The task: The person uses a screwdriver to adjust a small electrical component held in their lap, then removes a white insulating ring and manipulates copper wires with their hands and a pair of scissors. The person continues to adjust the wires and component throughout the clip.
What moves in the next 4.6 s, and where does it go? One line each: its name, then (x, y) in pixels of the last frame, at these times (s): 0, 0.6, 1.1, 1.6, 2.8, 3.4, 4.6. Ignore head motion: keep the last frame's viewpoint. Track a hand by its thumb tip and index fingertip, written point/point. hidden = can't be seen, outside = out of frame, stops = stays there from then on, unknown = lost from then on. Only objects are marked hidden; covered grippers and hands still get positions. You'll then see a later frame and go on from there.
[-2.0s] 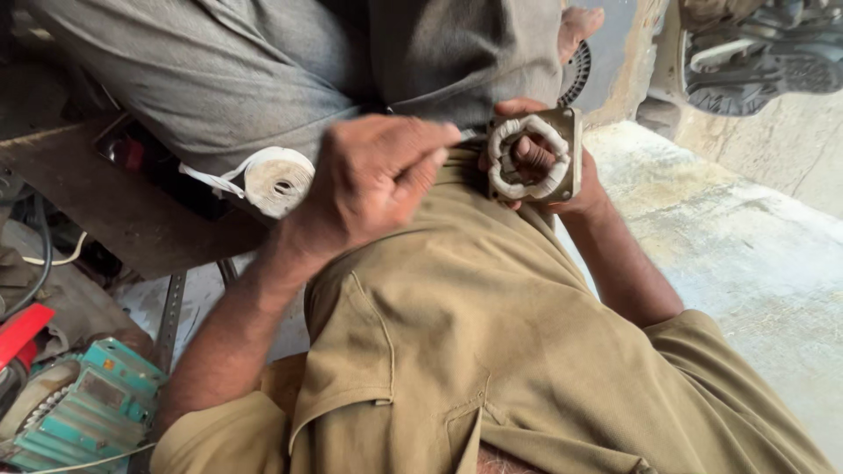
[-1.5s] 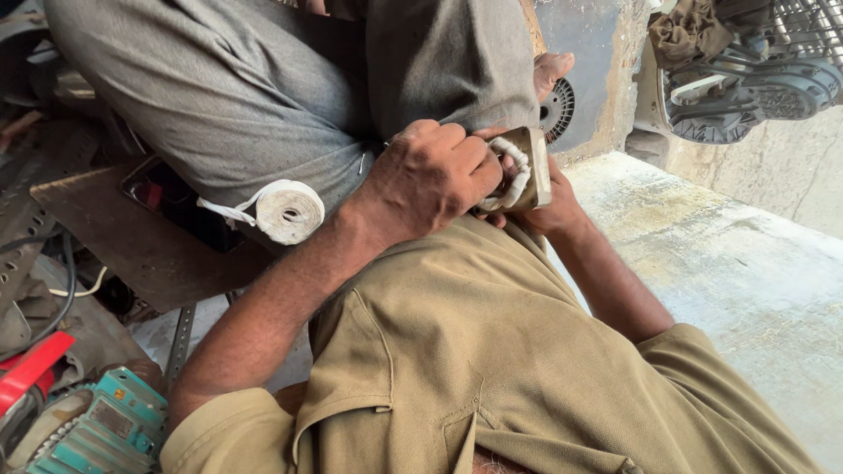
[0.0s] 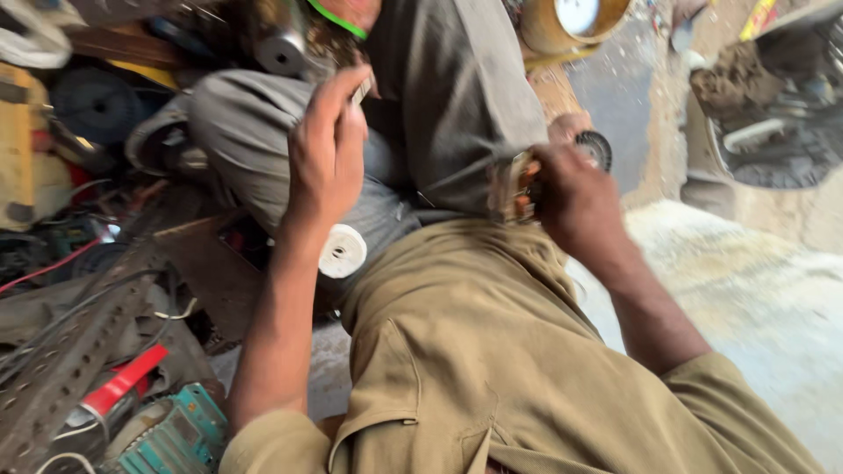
right hand: (542, 180)/(533, 149) (556, 195)/(554, 170) (526, 193)/(540, 180) (519, 186)/(528, 164) (513, 239)/(530, 204) (539, 221)/(548, 214) (573, 265)/(567, 231)

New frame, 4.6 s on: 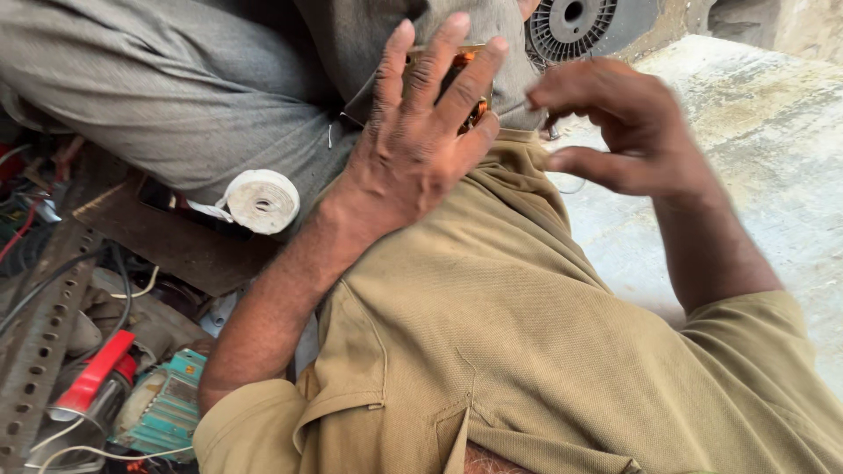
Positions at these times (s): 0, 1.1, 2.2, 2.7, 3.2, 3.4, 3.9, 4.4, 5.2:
square motor stator with copper coils: (461, 90) (460, 89) (452, 88) (461, 82) (450, 90) (450, 86) (455, 66) (458, 52) (461, 55)
left hand: (476, 130)/(465, 137) (475, 138)/(459, 132) (455, 141)/(449, 132) (479, 130)/(482, 129) (388, 108)/(369, 64) (418, 90)/(403, 31) (421, 55)/(415, 33) (385, 81)/(364, 83) (466, 148)/(439, 130)
right hand: (550, 172)/(539, 126) (500, 166)/(506, 153) (516, 120)/(516, 116) (538, 87)/(528, 101) (542, 66)/(552, 35) (472, 94)/(496, 21) (452, 29)/outside (500, 22)/(506, 4) (498, 109)/(501, 92)

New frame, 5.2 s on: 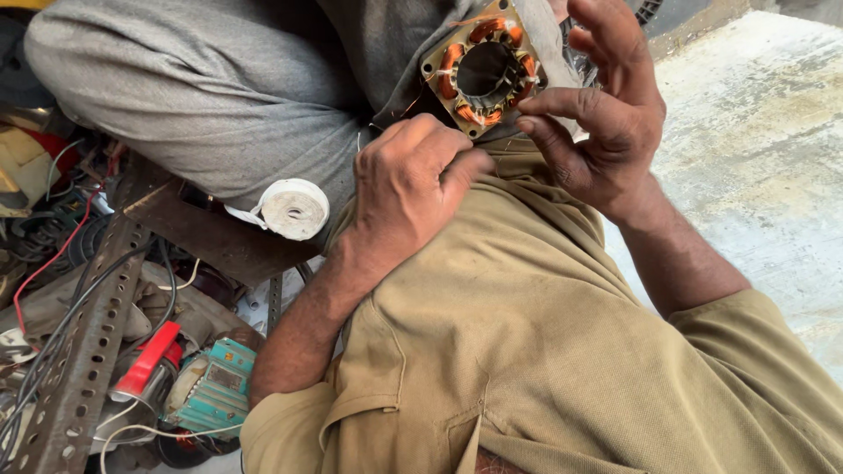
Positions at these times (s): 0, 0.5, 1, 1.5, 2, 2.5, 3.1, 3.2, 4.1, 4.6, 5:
left hand: (490, 164)/(462, 146) (426, 131)/(413, 125) (398, 139)/(388, 136) (396, 127)/(383, 99) (408, 114)/(400, 109) (400, 123)/(390, 94) (406, 48)/(401, 28) (400, 65)/(393, 41) (415, 13)/outside outside (458, 105)/(428, 98)
right hand: (524, 123)/(528, 107) (537, 157)/(545, 140) (569, 129)/(577, 118) (606, 96)/(623, 54) (641, 51)/(663, 16) (619, 41)/(645, 2) (557, 80)/(574, 24) (562, 78)/(579, 22) (558, 62)/(553, 15) (559, 63)/(552, 18) (560, 67)/(552, 23)

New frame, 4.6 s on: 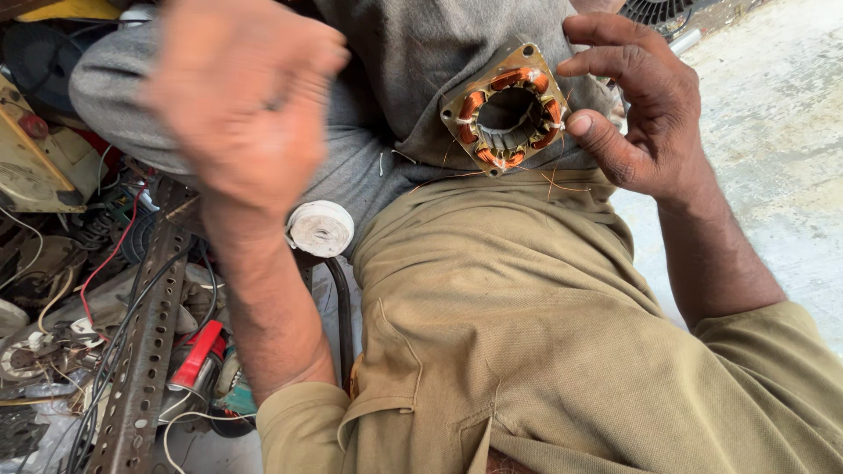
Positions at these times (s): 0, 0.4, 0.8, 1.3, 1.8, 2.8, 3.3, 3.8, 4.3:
square motor stator with copper coils: (507, 109) (508, 112) (513, 110) (516, 110) (513, 116) (470, 106) (459, 109) stops
left hand: (324, 48)/(323, 53) (475, 155)/(446, 153) (470, 164)/(439, 127) (479, 100)/(475, 84) (471, 110)/(462, 98) (348, 149)/(341, 150) (326, 151)/(315, 149) (453, 185)/(414, 170) (415, 227)/(400, 230)
right hand: (574, 119)/(568, 72) (575, 121)/(569, 74) (579, 121)/(574, 74) (578, 124)/(569, 81) (581, 130)/(573, 91) (539, 52)/(517, 46) (605, 34)/(592, 20) (528, 198)/(532, 183) (467, 190)/(472, 192)

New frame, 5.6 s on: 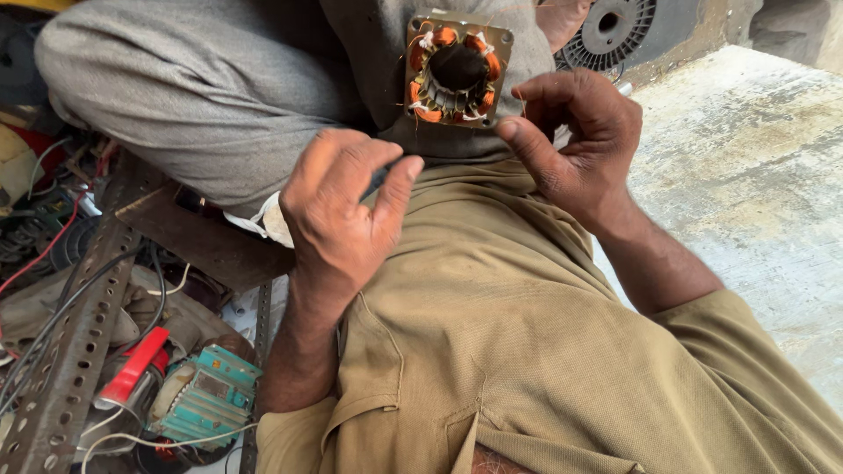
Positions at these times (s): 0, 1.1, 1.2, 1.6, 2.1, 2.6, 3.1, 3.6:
left hand: (420, 160)/(393, 150) (453, 190)/(444, 181) (459, 190)/(453, 182) (467, 188)/(460, 173) (445, 174)/(437, 156) (451, 147)/(447, 142) (443, 137)/(432, 139) (450, 156)/(437, 153)
right hand: (501, 125)/(513, 106) (499, 173)/(505, 166) (486, 179)/(493, 169) (466, 180)/(466, 167) (456, 176)/(457, 159) (478, 166)/(476, 144) (493, 148)/(492, 135) (469, 176)/(467, 164)

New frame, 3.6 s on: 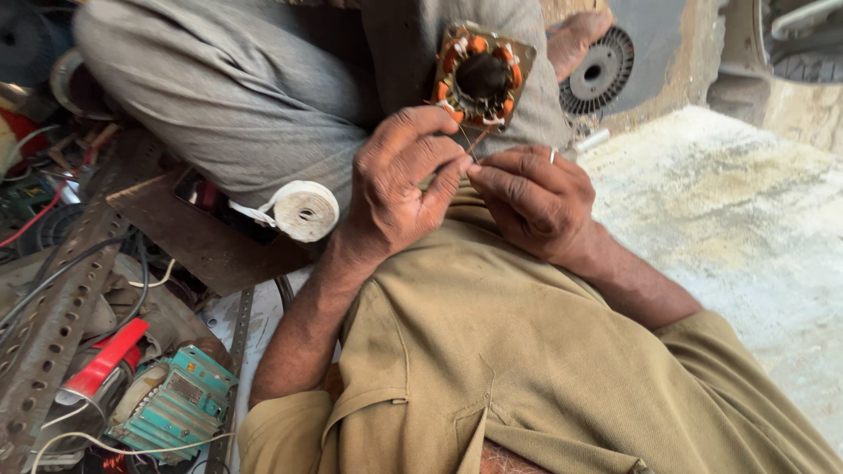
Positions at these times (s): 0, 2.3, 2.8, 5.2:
orange-handled scissors: hidden hidden (363, 151) (517, 179)
left hand: (465, 159)/(454, 154) outside (270, 55)/(249, 42) unknown
right hand: (478, 182)/(480, 169) outside (404, 191)/(345, 126) (522, 220)/(517, 198)

